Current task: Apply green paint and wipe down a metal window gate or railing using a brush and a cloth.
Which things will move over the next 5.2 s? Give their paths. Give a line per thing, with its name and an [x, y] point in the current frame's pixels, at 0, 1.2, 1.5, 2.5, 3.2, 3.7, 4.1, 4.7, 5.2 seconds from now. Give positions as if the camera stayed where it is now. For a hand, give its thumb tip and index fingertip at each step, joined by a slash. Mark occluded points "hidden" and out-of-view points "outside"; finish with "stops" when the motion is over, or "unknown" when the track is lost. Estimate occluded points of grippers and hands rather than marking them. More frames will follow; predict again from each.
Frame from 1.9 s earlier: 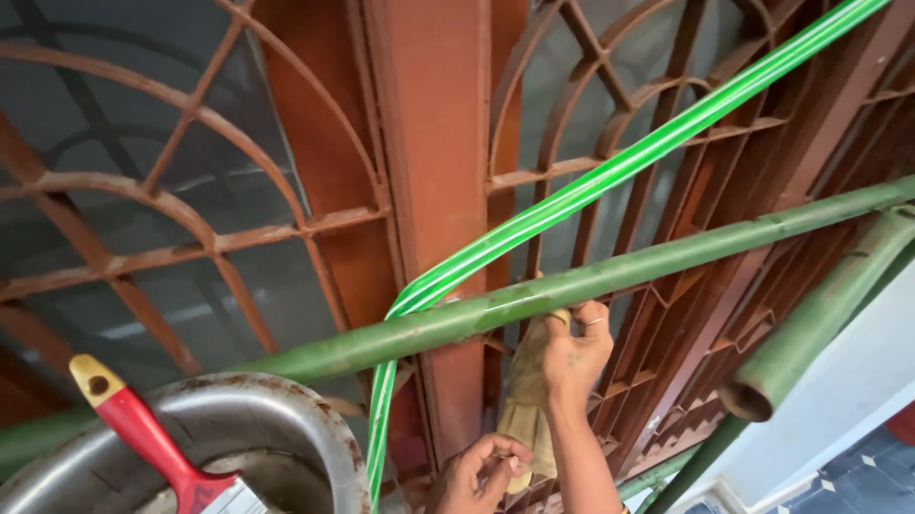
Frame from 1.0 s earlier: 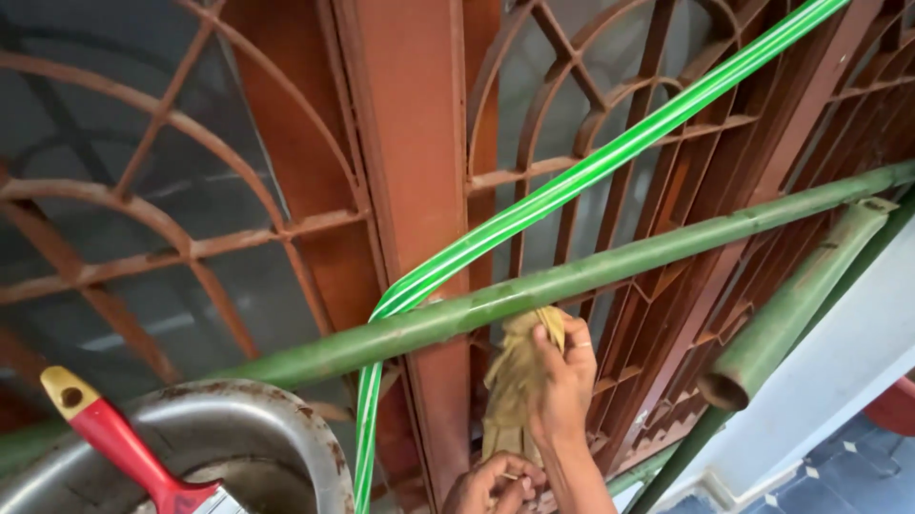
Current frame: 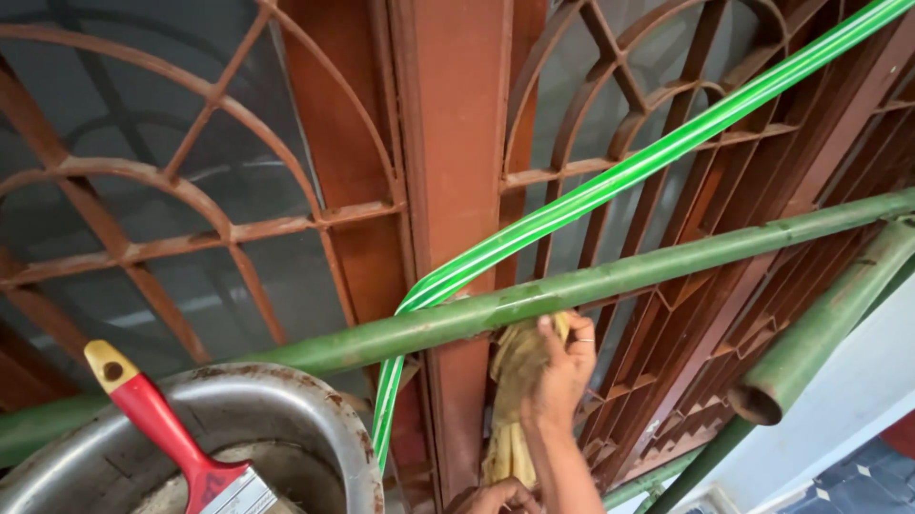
yellow cloth rag: [516, 385] [503, 413] [498, 416] [510, 422] [553, 459] [525, 425] [544, 410] [599, 456] [595, 416]
left hand: [526, 511]/[526, 513] outside outside outside [498, 506]/[493, 499] [500, 486]/[495, 486] [501, 509]/[498, 506] outside/[499, 513] [520, 513]/[515, 513]
right hand: [543, 319]/[555, 318] [509, 340]/[511, 306] [505, 360]/[508, 335] [530, 405]/[529, 372] [548, 372]/[540, 332] [537, 420]/[540, 395] [587, 349]/[567, 345] [606, 333]/[608, 306] [608, 329]/[606, 309]

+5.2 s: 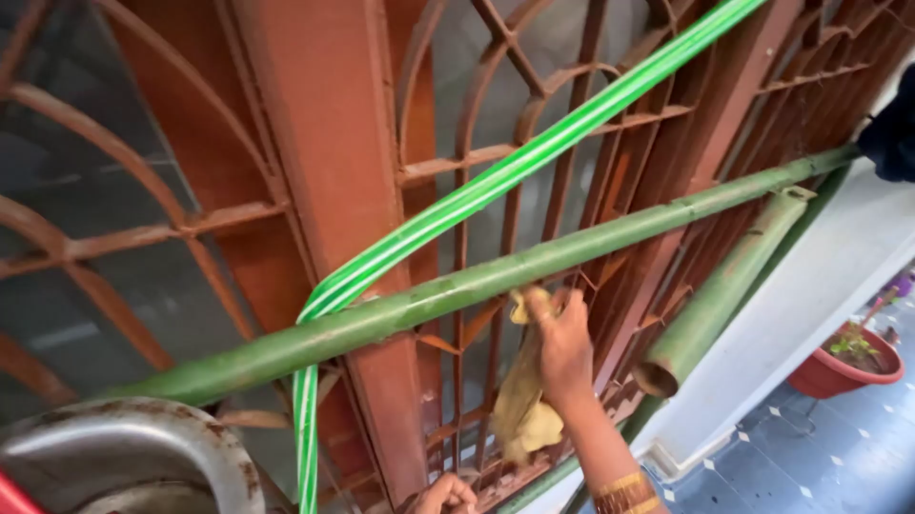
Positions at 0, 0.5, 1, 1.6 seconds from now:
yellow cloth rag: [525, 397] [520, 417] [495, 493] [496, 483]
left hand: [469, 498]/[464, 499] [492, 458]/[465, 438] [486, 457]/[483, 457] [482, 463]/[470, 461]
right hand: [533, 310]/[530, 290] [551, 376]/[552, 354] [501, 500]/[508, 481] [523, 481]/[524, 470]

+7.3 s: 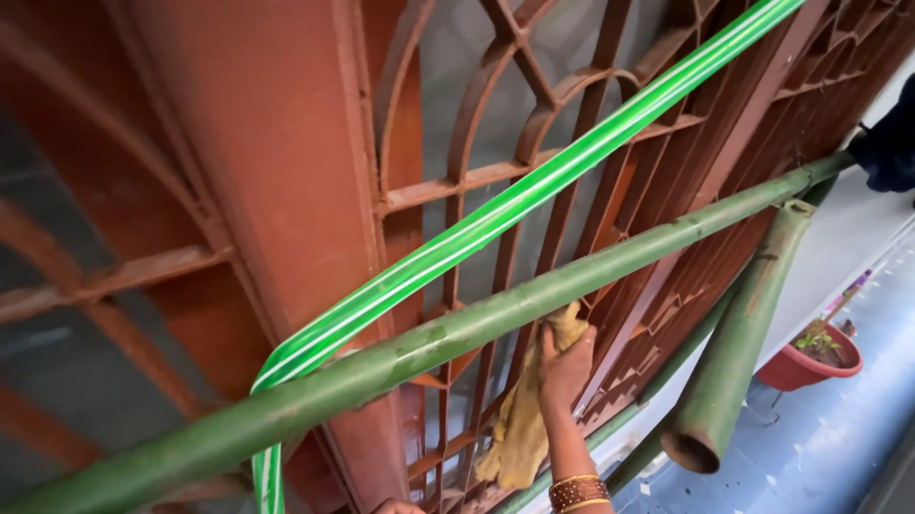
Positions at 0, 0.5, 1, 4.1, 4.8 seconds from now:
yellow cloth rag: [526, 403] [545, 439] [509, 393] [481, 416] [508, 412]
right hand: [549, 321]/[581, 323] [550, 389]/[569, 379] [521, 332]/[534, 323] [504, 337]/[508, 336] [510, 353]/[516, 340]

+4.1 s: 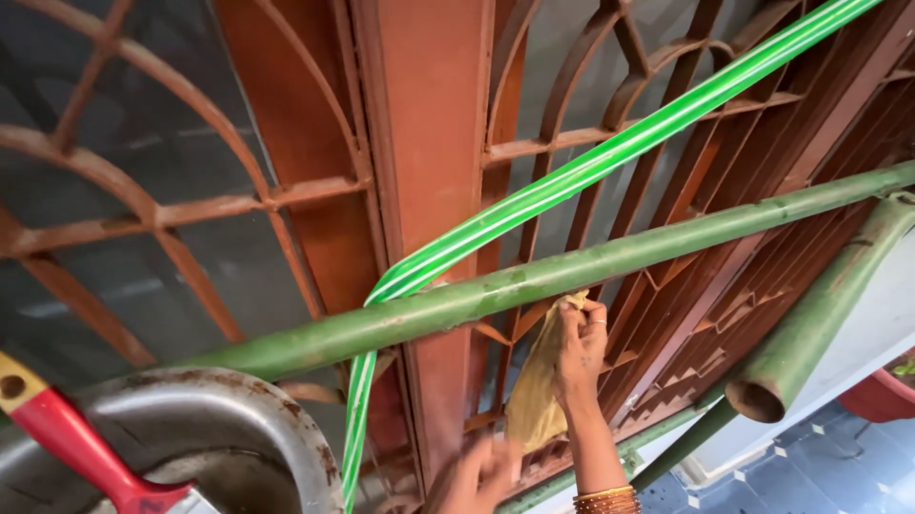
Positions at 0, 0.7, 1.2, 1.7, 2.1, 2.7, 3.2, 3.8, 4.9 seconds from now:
yellow cloth rag: [540, 378] [567, 376] [575, 371] [609, 420] [594, 435] [521, 386] [519, 382] [536, 393] [468, 441]
right hand: [568, 307]/[571, 307] [574, 320]/[580, 310] [595, 316]/[595, 312] [641, 370]/[634, 360] [609, 383]/[602, 378] [540, 364]/[538, 362] [522, 350]/[521, 341] [563, 384]/[562, 373] [473, 432]/[482, 415]

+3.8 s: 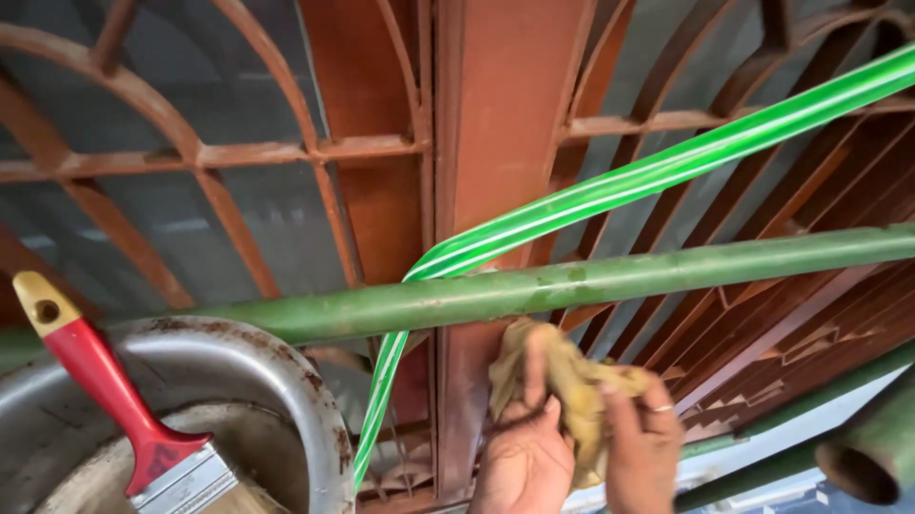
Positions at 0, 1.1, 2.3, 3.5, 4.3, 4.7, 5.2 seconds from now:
yellow cloth rag: [566, 388] [486, 420] [503, 494] outside [510, 484] [499, 457] [486, 457]
left hand: [544, 402]/[541, 353] [451, 488]/[451, 474] [474, 503]/[469, 484] [474, 505]/[460, 475] [449, 503]/[436, 472] [446, 502]/[433, 473] [448, 513]/[438, 483]
right hand: [597, 385]/[598, 373] [492, 412]/[504, 397] [537, 508]/[532, 475] [506, 477]/[503, 469] [509, 457]/[510, 439] [502, 446]/[501, 436] [494, 438]/[497, 417]

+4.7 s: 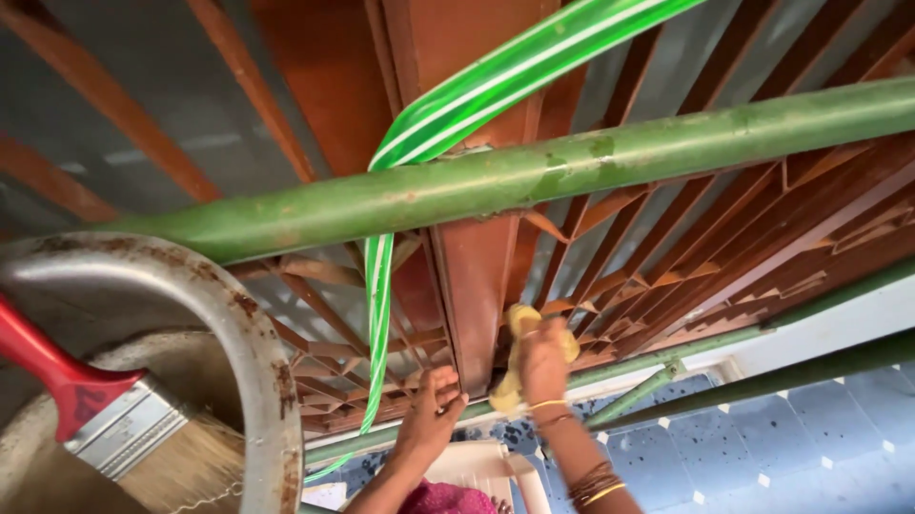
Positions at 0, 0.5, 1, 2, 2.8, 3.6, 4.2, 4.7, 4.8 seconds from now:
yellow cloth rag: [520, 357] [507, 358] [519, 356] [536, 396] [515, 380] [616, 338] [580, 328] [585, 341] [608, 341]
left hand: [468, 399]/[454, 374] [471, 410]/[460, 383] [449, 423]/[438, 396] [534, 384]/[517, 379] [508, 375]/[500, 364] [529, 369]/[529, 355] [490, 360]/[492, 353] [508, 374]/[512, 369] [509, 375]/[512, 371]
right hand: [523, 346]/[522, 337] [514, 340]/[516, 320] [533, 355]/[538, 344] [569, 317]/[582, 308] [580, 364]/[578, 340] [625, 320]/[629, 303] [595, 323]/[603, 305] [637, 307]/[650, 267] [637, 310]/[645, 269]

